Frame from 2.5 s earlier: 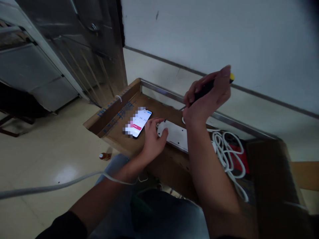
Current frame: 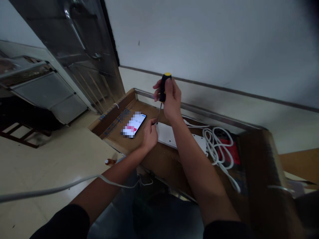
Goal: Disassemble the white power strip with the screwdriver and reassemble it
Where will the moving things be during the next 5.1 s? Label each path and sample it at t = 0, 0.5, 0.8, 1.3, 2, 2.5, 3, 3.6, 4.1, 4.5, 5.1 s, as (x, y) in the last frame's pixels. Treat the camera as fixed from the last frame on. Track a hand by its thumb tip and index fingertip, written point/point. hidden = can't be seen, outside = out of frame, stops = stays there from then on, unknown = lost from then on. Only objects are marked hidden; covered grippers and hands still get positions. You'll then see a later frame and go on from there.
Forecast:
black and yellow screwdriver: (163, 95) (162, 95) (166, 92) (166, 91) (161, 94) (163, 93) (161, 91) (163, 89) (168, 90) (168, 93) (169, 94)
right hand: (167, 79)/(161, 85) (175, 80)/(160, 83) (164, 82)/(167, 86) (165, 82)/(168, 84) (169, 79)/(158, 86) (171, 79)/(162, 87) (163, 84)/(159, 87) (158, 85)/(156, 92) (160, 93)/(165, 85) (155, 89)/(164, 88) (156, 88)/(171, 88)

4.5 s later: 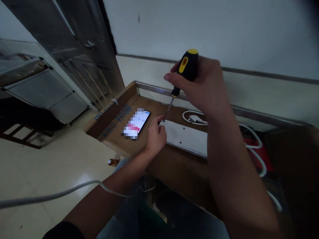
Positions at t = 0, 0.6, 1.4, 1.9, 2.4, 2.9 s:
black and yellow screwdriver: (180, 81) (184, 81) (179, 77) (180, 76) (177, 73) (169, 72)
left hand: (161, 127)/(165, 118) (161, 127)/(165, 118) (165, 120)/(167, 117) (179, 104)/(175, 107) (176, 101)/(170, 101) (171, 89)/(173, 94)
right hand: (163, 75)/(175, 74) (166, 73)/(186, 72) (169, 71)/(184, 57) (182, 74)/(178, 57) (165, 72)/(182, 63) (165, 76)/(171, 67)

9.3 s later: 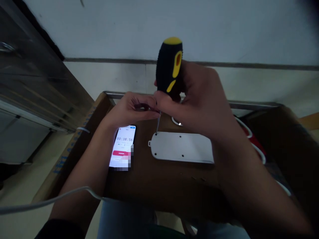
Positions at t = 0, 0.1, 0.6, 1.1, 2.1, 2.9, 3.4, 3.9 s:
black and yellow screwdriver: (166, 83) (167, 83) (168, 84) (171, 84) (181, 78) (169, 92) (165, 101) (169, 117)
left hand: (162, 119)/(155, 114) (162, 120)/(155, 115) (165, 126)/(159, 120) (163, 125)/(161, 120) (165, 127)/(161, 122) (161, 140)/(163, 135) (161, 148)/(160, 138) (161, 156)/(161, 146)
right hand: (154, 95)/(166, 94) (155, 98)/(163, 94) (150, 96)/(176, 102) (150, 97)/(170, 103) (159, 95)/(175, 108) (150, 116)/(163, 125) (148, 129)/(164, 140) (146, 154)/(154, 127)

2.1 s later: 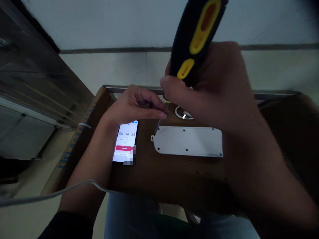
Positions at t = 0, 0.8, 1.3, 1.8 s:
black and yellow screwdriver: (185, 63) (172, 80) (168, 91) (172, 108)
left hand: (168, 120)/(163, 115) (164, 134)/(166, 129) (164, 142)/(163, 132) (165, 151)/(164, 140)
right hand: (161, 83)/(179, 98) (152, 108)/(166, 117) (150, 122)/(167, 134) (149, 148)/(156, 119)

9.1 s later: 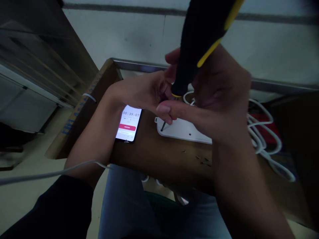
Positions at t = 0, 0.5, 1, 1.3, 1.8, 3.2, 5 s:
black and yellow screwdriver: (192, 56) (196, 58) (196, 59) (195, 61) (184, 61) (195, 67) (201, 71)
left hand: (173, 125)/(171, 116) (170, 124)/(170, 119) (169, 122)/(168, 116) (169, 122)/(168, 115) (172, 124)/(167, 115) (178, 125)/(171, 117) (165, 111)/(163, 111)
right hand: (159, 117)/(170, 76) (166, 112)/(192, 84) (170, 108)/(178, 85) (171, 105)/(176, 88) (174, 103)/(176, 84) (169, 108)/(174, 87) (176, 102)/(174, 94)

